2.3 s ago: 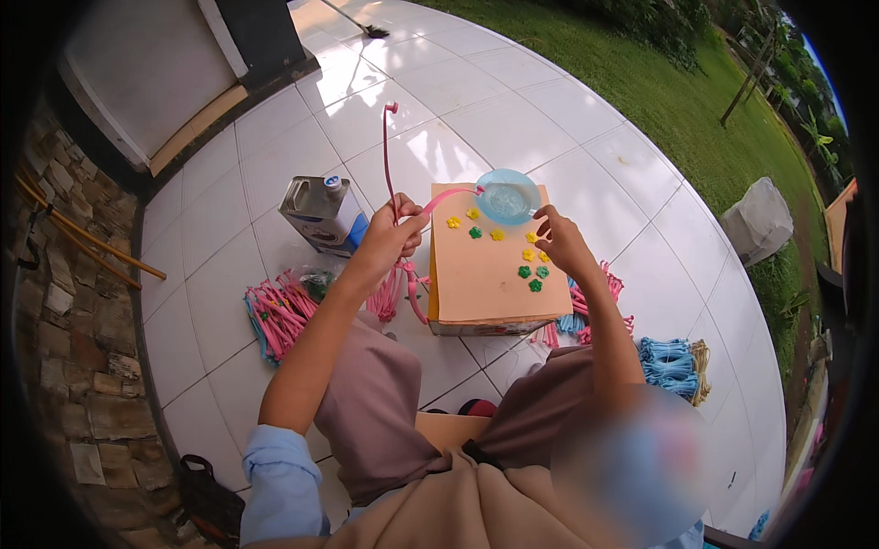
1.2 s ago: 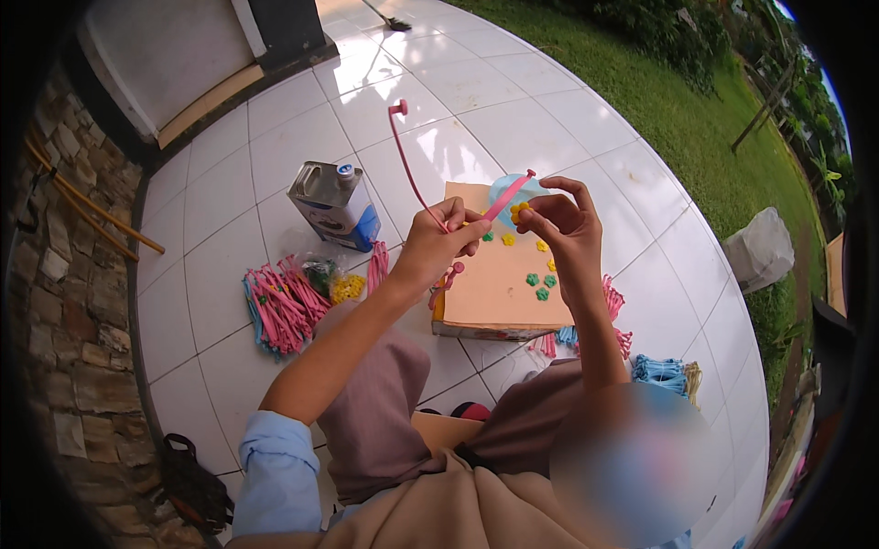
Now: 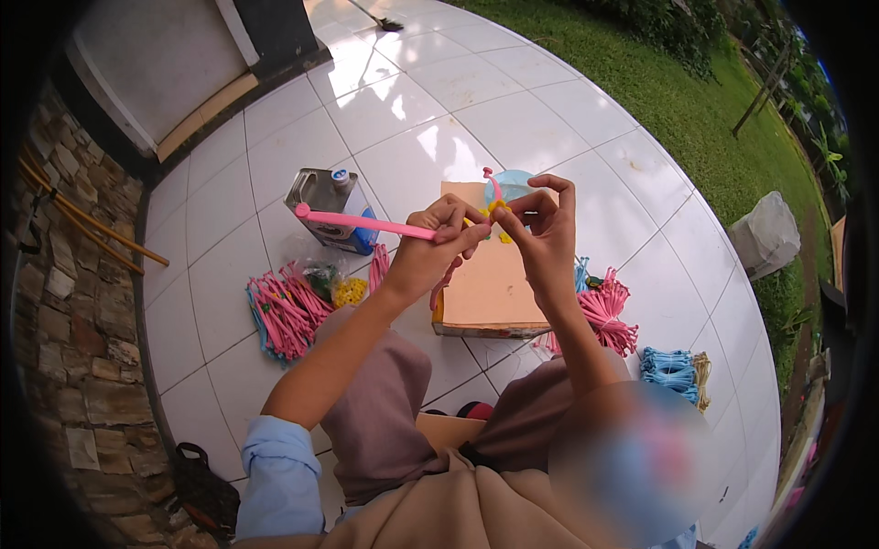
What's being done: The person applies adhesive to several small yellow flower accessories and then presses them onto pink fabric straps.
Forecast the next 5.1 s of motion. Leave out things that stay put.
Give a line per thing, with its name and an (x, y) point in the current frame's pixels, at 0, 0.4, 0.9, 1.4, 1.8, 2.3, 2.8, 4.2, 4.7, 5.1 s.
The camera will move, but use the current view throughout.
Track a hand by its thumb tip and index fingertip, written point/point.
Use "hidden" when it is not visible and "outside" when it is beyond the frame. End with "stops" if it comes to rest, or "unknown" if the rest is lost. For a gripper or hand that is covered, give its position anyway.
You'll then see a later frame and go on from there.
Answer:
pair of pink sandal straps: (450, 236) (447, 235) (448, 237) (407, 240) (315, 221) (269, 299) (276, 300) hidden hidden hidden
pair of pink sandal straps: hidden hidden hidden hidden hidden hidden (367, 270) (341, 234) (409, 259) (410, 260)
small yellow flower: (497, 209) (490, 216) (484, 218) (453, 227) (363, 198) (269, 295) (272, 298) hidden hidden hidden
left hand: (483, 227)/(451, 242) (482, 234)/(449, 246) (481, 239)/(449, 249) (442, 233)/(415, 242) (327, 235)/(320, 205) (249, 263)/(247, 260) (333, 265)/(326, 258) (381, 215)/(383, 218) (430, 260)/(419, 253) (411, 243)/(427, 251)
right hand: (498, 208)/(529, 185) (493, 213)/(526, 177) (497, 208)/(519, 180) (482, 208)/(479, 175) (389, 182)/(387, 152) (303, 289)/(296, 283) (361, 274)/(360, 261) (512, 144)/(549, 99) (528, 202)/(541, 155) (512, 227)/(514, 192)

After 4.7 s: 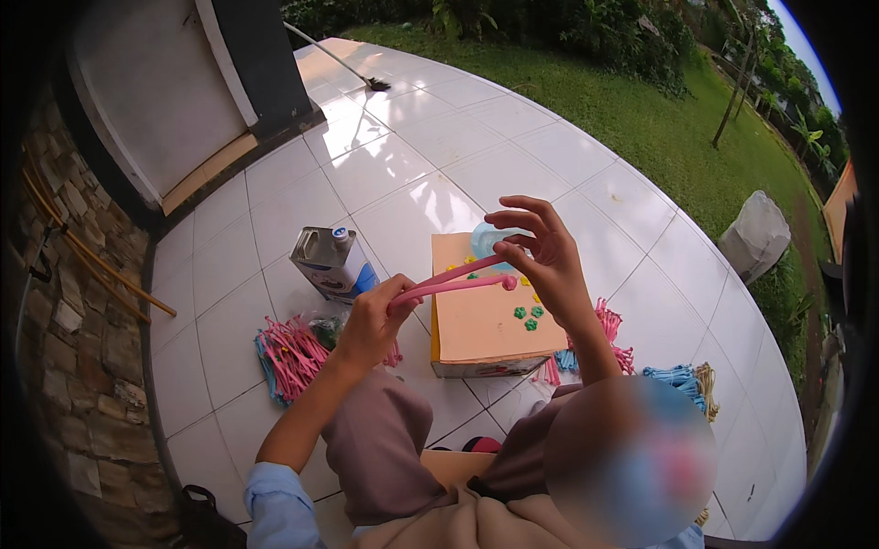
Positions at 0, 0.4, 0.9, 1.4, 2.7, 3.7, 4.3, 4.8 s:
pair of pink sandal straps: (405, 295) (406, 297) (408, 297) (401, 286) (400, 273) (416, 273) (417, 270) (422, 268)
small yellow flower: (496, 279) (496, 279) (496, 279) (496, 279) (486, 264) (463, 250) stops
left hand: (424, 298)/(415, 295) (407, 284)/(422, 292) (424, 297)/(401, 282) (414, 282)/(403, 283) (425, 268)/(402, 279) (449, 266)/(420, 279) (449, 266)/(420, 283) (452, 263)/(427, 281)
right hand: (501, 241)/(511, 201) (493, 265)/(494, 236) (519, 237)/(526, 200) (536, 288)/(533, 264) (492, 266)/(496, 243) (465, 243)/(493, 220) (460, 245)/(488, 221) (462, 242)/(499, 206)

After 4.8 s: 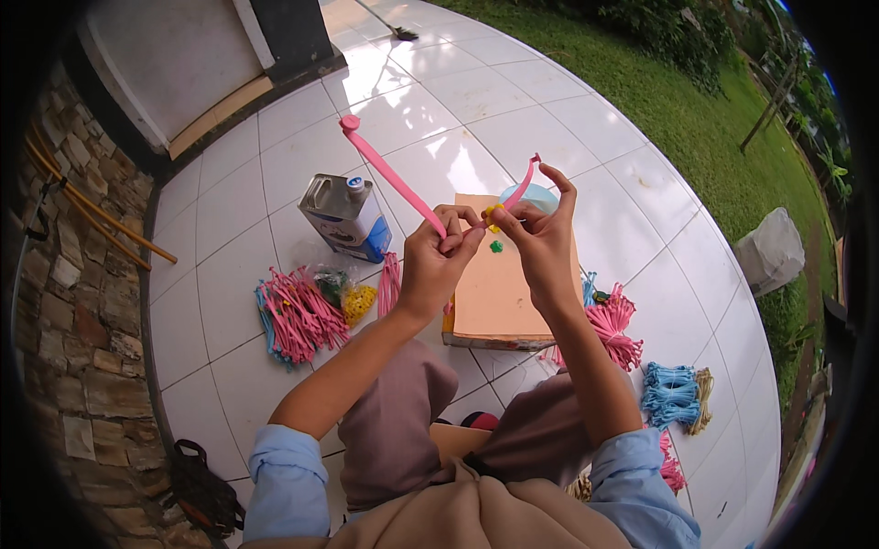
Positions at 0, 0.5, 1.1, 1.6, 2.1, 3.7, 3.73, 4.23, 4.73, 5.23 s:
pair of pink sandal straps: (448, 236) (408, 201) (431, 258) (419, 261) (396, 241) (472, 271) (475, 271) (484, 265) (492, 264) (494, 262)
small yellow flower: (492, 215) (450, 173) hidden hidden (414, 293) (448, 337) (448, 337) (454, 337) hidden hidden
small green flower: (553, 305) (553, 305) (553, 305) (553, 305) hidden (527, 282) (525, 282) (538, 252) (516, 245) (517, 240)
left hand: (479, 232)/(450, 249) (434, 189)/(409, 184) (413, 261)/(433, 224) (429, 260)/(430, 251) (388, 205)/(409, 212) (517, 286)/(504, 271) (519, 288)/(505, 272) (505, 254)/(515, 268) (507, 253)/(516, 268) (510, 253)/(522, 260)
right hand: (494, 210)/(536, 175) (476, 228)/(496, 191) (452, 246)/(447, 216) (498, 212)/(504, 173) (482, 263)/(482, 223) (538, 281)/(552, 247) (535, 281)/(549, 246) (547, 253)/(575, 224) (526, 245)/(557, 216) (526, 242)/(558, 219)

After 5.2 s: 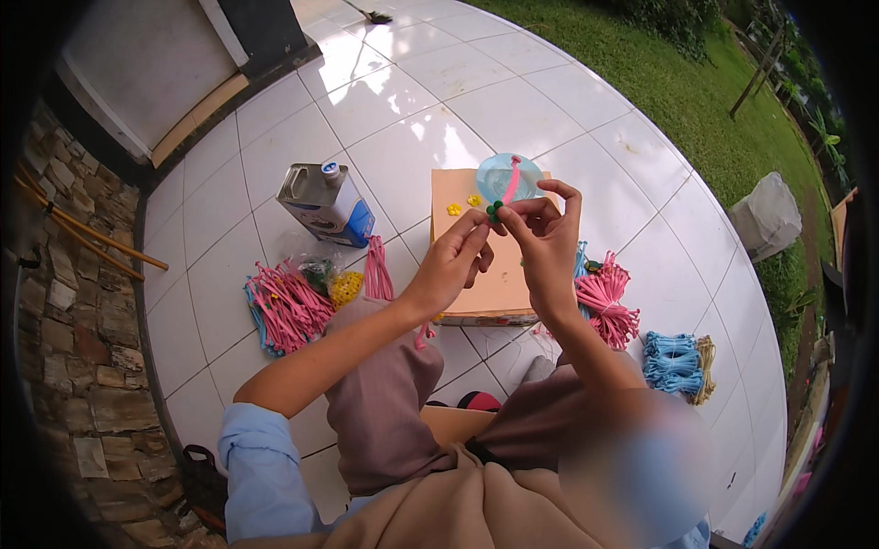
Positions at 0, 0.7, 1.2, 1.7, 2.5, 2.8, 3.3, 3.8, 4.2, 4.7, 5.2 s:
pair of pink sandal straps: (474, 236) (482, 228) (481, 225) (446, 225) (432, 218) (349, 190) (289, 294) (291, 300) (291, 300) hidden hidden
pair of pink sandal straps: hidden hidden hidden hidden hidden hidden hidden (383, 261) (369, 246) (346, 199) (413, 214)
small green flower: (494, 211) (502, 206) (495, 207) (461, 202) (457, 192) (399, 166) (329, 255) (300, 297) (300, 297) hidden hidden
left hand: (487, 225)/(501, 232) (491, 222)/(500, 229) (488, 220)/(499, 231) (444, 216)/(461, 230) (444, 233)/(436, 215) (345, 201)/(323, 164) (272, 272)/(263, 266) (383, 269)/(382, 252) (379, 261)/(375, 233) (332, 192)/(339, 185) (409, 186)/(411, 182)
right hand: (502, 212)/(536, 186) (514, 203)/(546, 185) (498, 198)/(543, 154) (485, 192)/(532, 140) (460, 193)/(519, 137) (424, 169)/(471, 141) (298, 290)/(295, 280) (402, 275)/(408, 262) (388, 261)/(395, 233) (447, 161)/(446, 140) (453, 212)/(464, 170)

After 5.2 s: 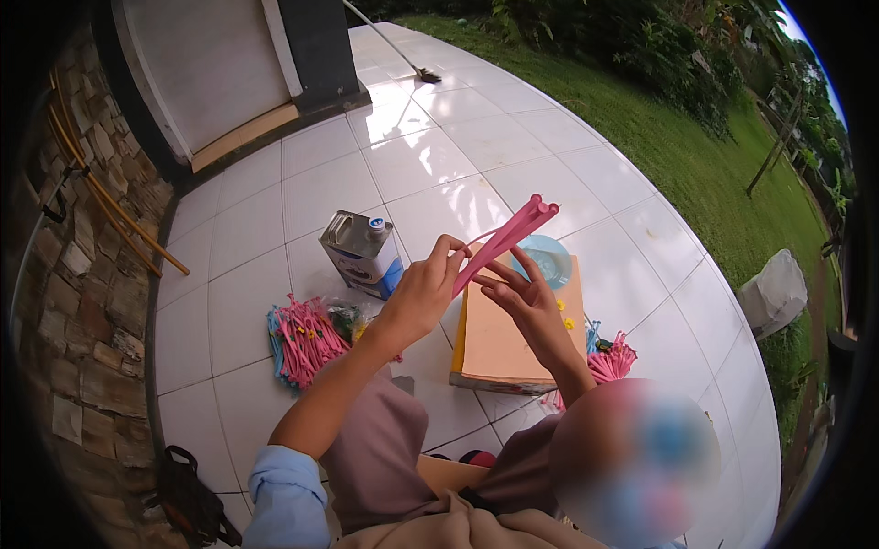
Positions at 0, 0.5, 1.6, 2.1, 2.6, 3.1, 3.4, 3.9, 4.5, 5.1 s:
pair of pink sandal straps: (457, 281) (458, 287) (510, 304) (502, 305) (495, 286) (477, 287) (493, 311) (483, 318) (478, 308) (495, 309)
small green flower: (547, 335) (547, 335) (547, 335) (547, 335) (547, 335) (547, 335) (547, 335) (547, 335) (547, 333) (532, 322)
left hand: (459, 256)/(459, 253) (448, 245)/(446, 223) (508, 290)/(508, 307) (507, 289)/(506, 324) (502, 275)/(507, 294) (489, 253)/(492, 275) (510, 307)/(495, 325) (495, 313)/(493, 331) (504, 294)/(495, 311) (531, 318)/(504, 319)
right hand: (495, 285)/(506, 248) (528, 292)/(543, 245) (586, 266)/(579, 243) (585, 268)/(584, 232) (620, 256)/(608, 231) (494, 348)/(483, 335) (584, 300)/(602, 272) (578, 308)/(580, 282) (545, 340)/(548, 318) (527, 331)/(538, 299)

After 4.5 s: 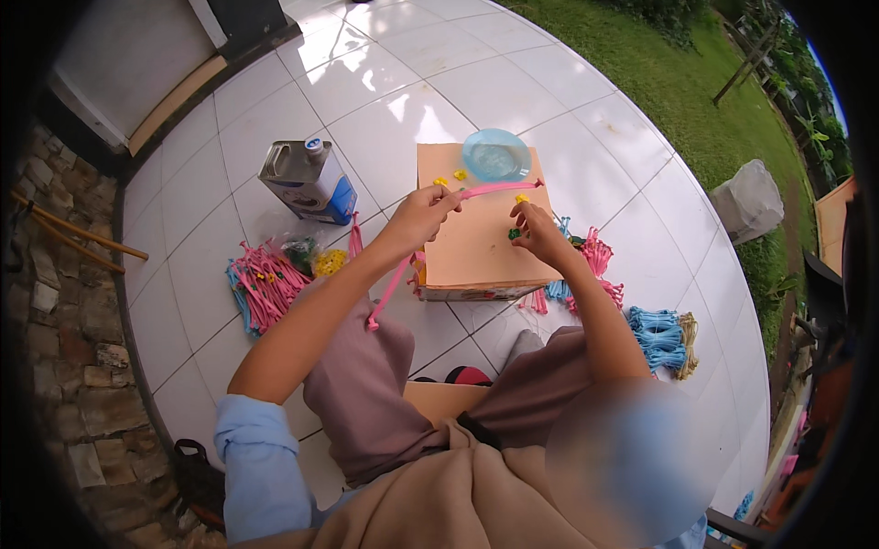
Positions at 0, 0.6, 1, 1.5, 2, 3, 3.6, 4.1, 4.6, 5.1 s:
pair of pink sandal straps: (433, 213) (451, 211) (449, 205) (453, 194) (451, 188) (442, 188) (418, 179) (420, 192) (397, 183) (389, 175)
small green flower: (514, 233) (493, 218) (492, 207) (513, 175) (492, 165) (476, 161) (441, 134) (428, 168) (415, 202) (402, 236)
left hand: (459, 193)/(453, 214) (493, 216)/(462, 220) (490, 209)/(452, 206) (475, 178)/(483, 191) (469, 169)/(478, 167) (470, 171)/(464, 170) (427, 147)/(426, 147) (406, 186)/(430, 142) (404, 180)/(403, 176) (403, 147)/(409, 157)
right hand: (513, 241)/(513, 218) (490, 231)/(497, 194) (500, 222)/(500, 206) (524, 174)/(551, 156) (504, 167)/(536, 157) (479, 159)/(521, 142) (465, 177)/(475, 143) (444, 190)/(453, 153) (512, 188)/(492, 152) (512, 169)/(514, 154)

